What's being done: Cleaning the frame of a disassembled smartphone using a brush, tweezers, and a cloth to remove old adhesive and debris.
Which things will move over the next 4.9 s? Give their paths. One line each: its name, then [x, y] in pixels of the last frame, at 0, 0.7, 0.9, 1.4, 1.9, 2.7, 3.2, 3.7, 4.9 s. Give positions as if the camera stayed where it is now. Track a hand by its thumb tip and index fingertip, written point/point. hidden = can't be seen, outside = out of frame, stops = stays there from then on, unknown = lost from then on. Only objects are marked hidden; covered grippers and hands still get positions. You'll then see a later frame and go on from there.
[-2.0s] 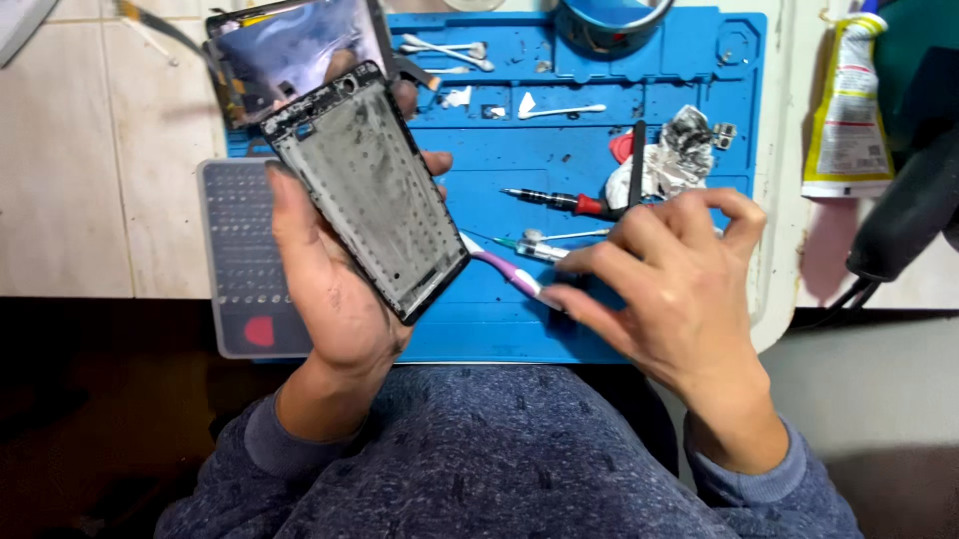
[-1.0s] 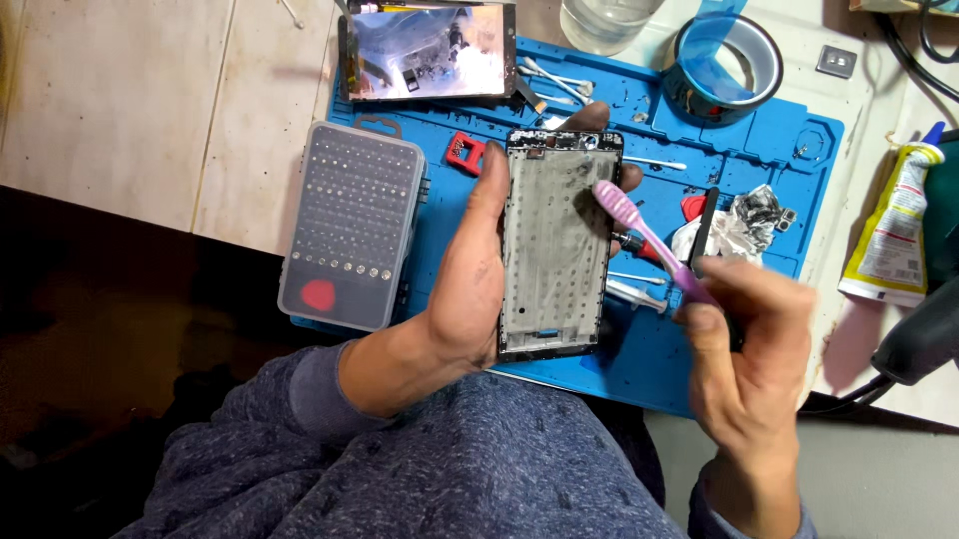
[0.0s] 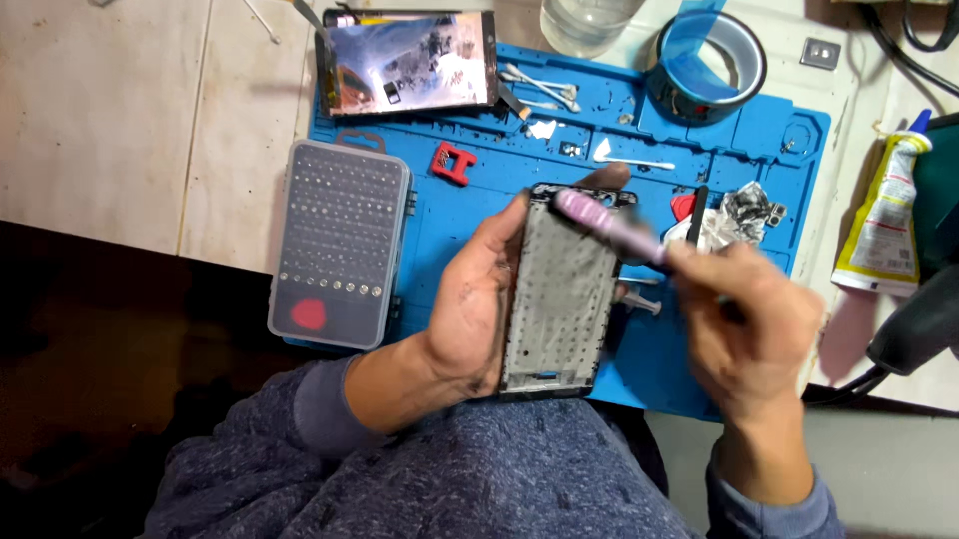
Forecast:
black and gray smartphone frame: [563, 293] [569, 282] [580, 281] [582, 271] [558, 259] [569, 255] [576, 261] [594, 294] [580, 309]
pink and white toothbrush: [653, 249] [614, 341] [601, 354] [643, 320] [657, 356] [639, 371] [625, 351] [650, 251] [690, 257]
left hand: [527, 195]/[625, 178] [535, 187]/[629, 165] [542, 176]/[646, 173] [533, 172]/[641, 151] [495, 162]/[600, 134] [507, 152]/[605, 125] [521, 159]/[618, 136] [535, 197]/[647, 187] [538, 211]/[645, 207]
right hand: [679, 268]/[678, 260] [659, 349]/[639, 340] [637, 367]/[621, 354] [678, 331]/[678, 322] [685, 370]/[677, 344] [670, 385]/[659, 366] [662, 362]/[648, 341] [688, 271]/[682, 256] [723, 273]/[727, 260]

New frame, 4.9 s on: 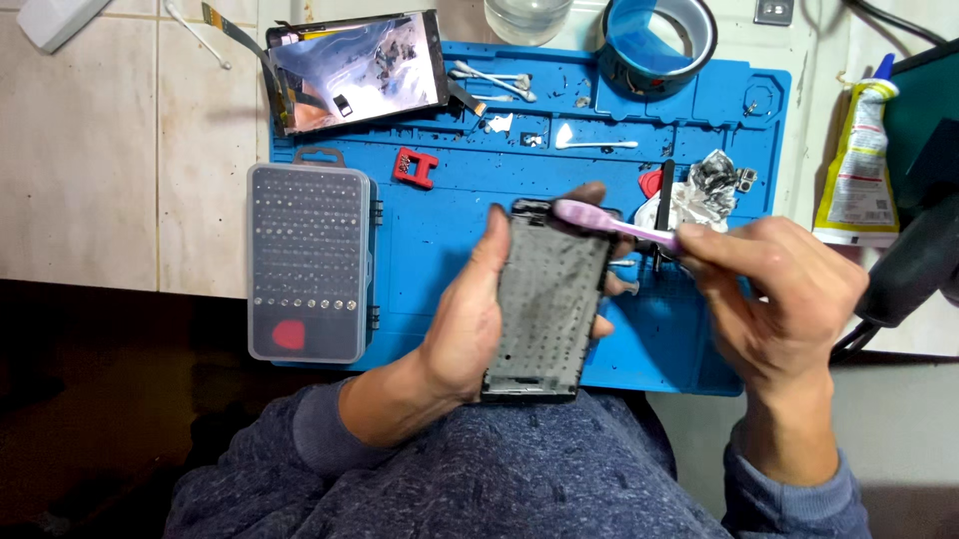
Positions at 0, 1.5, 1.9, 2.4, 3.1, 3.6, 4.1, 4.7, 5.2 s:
black and gray smartphone frame: [548, 301] [519, 292] [507, 279] [506, 267] [523, 239] [497, 233] [438, 234] [509, 295] [518, 305]
pink and white toothbrush: [653, 237] [654, 226] [648, 255] [644, 281] [581, 351] [633, 333] [609, 253] [567, 317] [570, 323]
left hand: [495, 208]/[603, 192] [458, 195]/[562, 175] [425, 185]/[546, 159] [425, 169]/[529, 143] [445, 161]/[537, 116] [409, 154]/[502, 104] [335, 197]/[450, 135] [466, 225]/[533, 174] [488, 239]/[553, 187]
right hand: [688, 249]/[691, 235] [684, 242]/[690, 225] [679, 271]/[679, 256] [679, 298]/[673, 279] [614, 361]/[598, 341] [665, 351]/[657, 331] [627, 282]/[629, 253] [544, 312]/[555, 300] [543, 314]/[559, 297]

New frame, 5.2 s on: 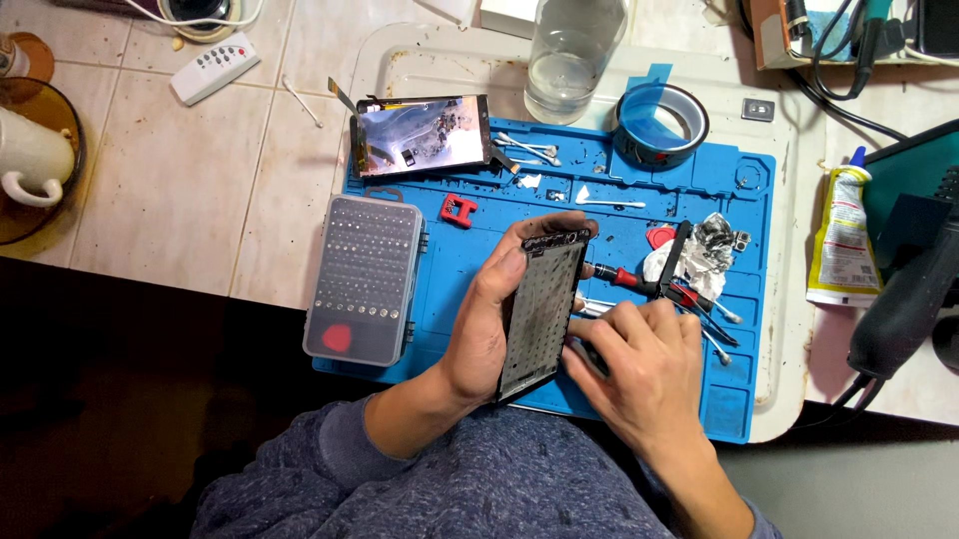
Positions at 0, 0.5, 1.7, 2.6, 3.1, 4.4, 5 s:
black and gray smartphone frame: [541, 314] [522, 287] [498, 266] [554, 289] [555, 297] [568, 315] [571, 330]
pink and white toothbrush: [584, 349] hidden [527, 245] stops
metal tweezers: [712, 328] [712, 328] hidden [711, 332] [732, 313] [563, 306] [595, 279]
left hand: [521, 253]/[574, 223] [472, 216]/[532, 184] [440, 207]/[508, 174] [513, 216]/[582, 199] [514, 217]/[589, 203] [540, 237]/[614, 234] [551, 248]/[629, 249]
right hand: [561, 342]/[575, 329] [563, 311]/[573, 303] [634, 308]/[663, 296] [673, 310]/[707, 299] [734, 310]/[755, 306] [574, 298]/[582, 290] [607, 276]/[623, 265]

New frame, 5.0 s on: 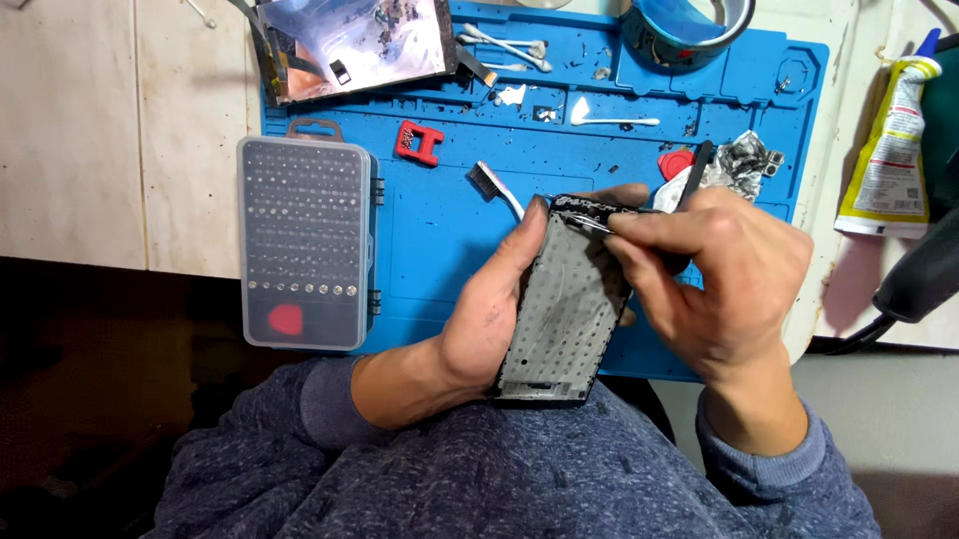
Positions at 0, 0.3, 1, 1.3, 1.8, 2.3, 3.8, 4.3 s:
black and gray smartphone frame: [568, 302] [567, 306] [570, 309] [556, 304] [556, 307] [561, 308] [569, 317] [572, 321]
metal tweezers: [593, 225] [605, 218] [613, 224] [647, 220] [658, 230] [664, 240] [637, 249] [642, 245]
left hand: [540, 198]/[642, 195] [540, 206]/[639, 200] [540, 210]/[633, 201] [510, 206]/[611, 185] [503, 208]/[607, 192] [508, 208]/[613, 190] [520, 221]/[608, 205] [525, 223]/[624, 210]
right hand: [613, 235]/[633, 218] [630, 233]/[646, 219] [631, 235]/[649, 225] [660, 230]/[682, 224] [674, 240]/[692, 235] [681, 255]/[698, 248] [653, 260]/[671, 253] [658, 261]/[680, 246]

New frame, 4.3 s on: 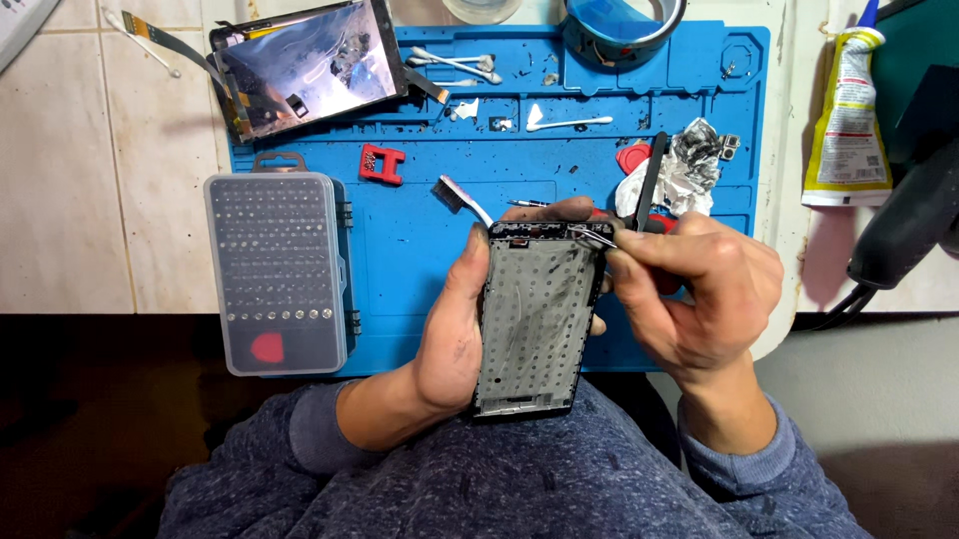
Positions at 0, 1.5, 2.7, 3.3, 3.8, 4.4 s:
metal tweezers: [601, 240] [597, 238] [606, 236] [612, 233] [610, 235] [635, 240]
left hand: [481, 229]/[578, 207] [477, 231]/[571, 208] [483, 231]/[577, 210] [480, 231]/[566, 207] [482, 233]/[562, 211] [478, 237]/[550, 214]
right hand: [617, 254]/[637, 237] [610, 253]/[630, 240] [620, 251]/[635, 239] [630, 244]/[647, 239] [624, 247]/[641, 241] [653, 253]/[669, 245]

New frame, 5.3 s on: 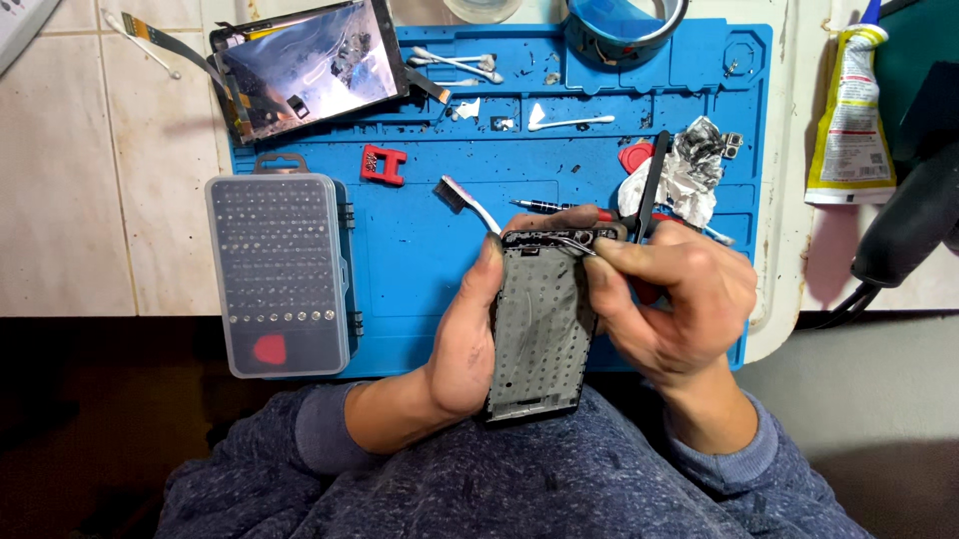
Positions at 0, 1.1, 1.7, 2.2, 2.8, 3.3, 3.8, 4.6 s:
black and gray smartphone frame: [547, 326] [549, 329] [547, 330] [545, 331] [546, 332] [546, 331] [546, 310] [525, 255]
metal tweezers: [581, 249] [581, 250] [584, 253] [570, 261] [575, 264] [563, 263] [575, 268] [511, 375]
left hand: [497, 241]/[578, 217] [495, 243]/[577, 223] [495, 247]/[579, 226] [503, 245]/[574, 229] [499, 247]/[575, 232] [508, 252]/[588, 226] [503, 214]/[597, 198] [455, 165]/[547, 135]
right hand: [595, 261]/[615, 247] [596, 260]/[613, 252] [597, 264]/[616, 250] [582, 270]/[604, 260] [591, 272]/[610, 264] [580, 269]/[595, 260] [587, 273]/[606, 260] [519, 381]/[526, 358]

